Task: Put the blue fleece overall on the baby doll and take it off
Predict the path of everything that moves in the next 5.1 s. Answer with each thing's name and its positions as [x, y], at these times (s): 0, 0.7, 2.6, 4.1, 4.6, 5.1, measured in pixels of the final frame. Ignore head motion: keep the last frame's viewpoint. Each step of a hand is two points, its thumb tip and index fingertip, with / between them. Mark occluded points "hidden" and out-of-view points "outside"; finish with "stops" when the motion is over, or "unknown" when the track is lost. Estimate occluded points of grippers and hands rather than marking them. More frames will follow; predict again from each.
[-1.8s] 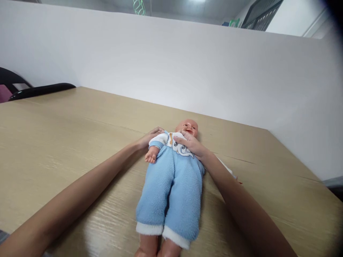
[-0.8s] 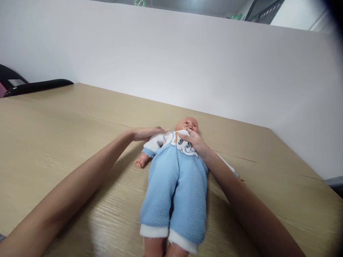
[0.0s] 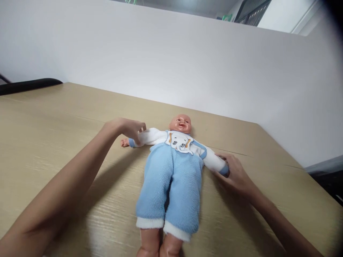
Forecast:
left hand: [142, 145]/[146, 132] [203, 146]/[205, 145] [190, 140]/[195, 137] [154, 143]/[152, 150] [156, 144]/[153, 147] [204, 160]/[207, 144]
right hand: [212, 169]/[215, 156] [210, 143]/[212, 135] unknown

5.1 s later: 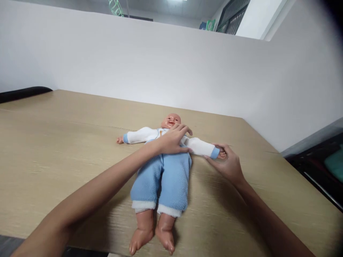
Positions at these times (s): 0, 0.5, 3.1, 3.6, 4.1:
baby doll in white top: [167, 144] [166, 145] hidden hidden [157, 129]
blue fleece overall: [163, 170] [162, 172] [126, 153] [136, 155] [146, 157]
left hand: [190, 150]/[192, 137] [191, 142]/[191, 137] unknown
right hand: [205, 156]/[211, 146] [198, 162]/[206, 145] [161, 146]/[159, 146] [175, 168]/[179, 170] [185, 171]/[191, 175]

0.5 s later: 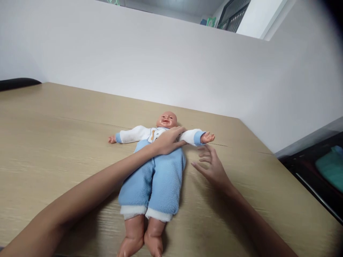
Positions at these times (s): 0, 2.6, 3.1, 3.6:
baby doll in white top: [161, 144] hidden hidden [151, 128]
blue fleece overall: [155, 173] [118, 152] [128, 154] [139, 157]
right hand: [193, 163]/[202, 145] [156, 145]/[154, 146] [169, 168]/[173, 170] [180, 172]/[185, 176]

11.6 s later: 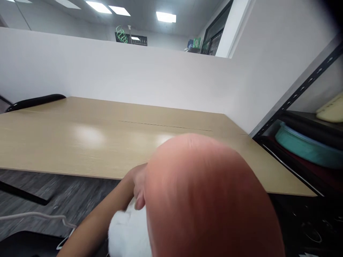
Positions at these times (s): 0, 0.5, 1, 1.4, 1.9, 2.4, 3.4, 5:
baby doll in white top: hidden hidden [167, 165] [167, 153] [168, 140] [167, 133] [167, 135] [169, 128]

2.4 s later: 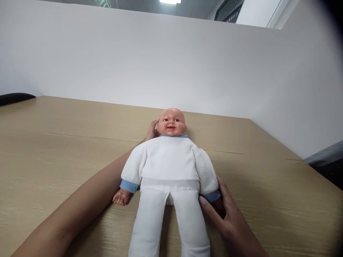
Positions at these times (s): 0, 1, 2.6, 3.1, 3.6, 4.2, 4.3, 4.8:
left hand: [160, 118]/[172, 121] [165, 122]/[174, 128] [199, 144]/[197, 142] unknown
right hand: [202, 194]/[210, 170] [200, 206]/[208, 174] [203, 193]/[214, 169] outside outside unknown

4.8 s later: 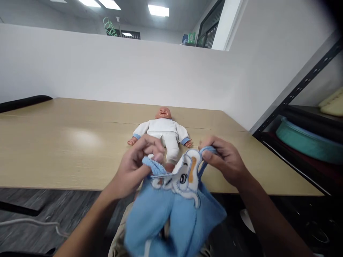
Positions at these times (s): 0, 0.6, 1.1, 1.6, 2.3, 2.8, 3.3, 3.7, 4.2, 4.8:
blue fleece overall: [174, 207] [184, 137] [161, 137] [158, 137] [168, 133] [170, 131] [168, 147] [164, 160] [163, 150] [163, 165]
left hand: [160, 157]/[161, 155] [165, 132]/[168, 124] [166, 99]/[168, 100] [168, 109]/[169, 110] [154, 131]/[156, 127] [158, 130]/[158, 130] [161, 145]/[163, 143] [155, 159]/[153, 153] [153, 147]/[153, 144] [151, 163]/[151, 160]
right hand: [199, 153]/[201, 157] [198, 86]/[197, 96] [180, 131]/[174, 120] [169, 135]/[164, 122] [175, 129]/[163, 119] [177, 137]/[168, 131] unknown

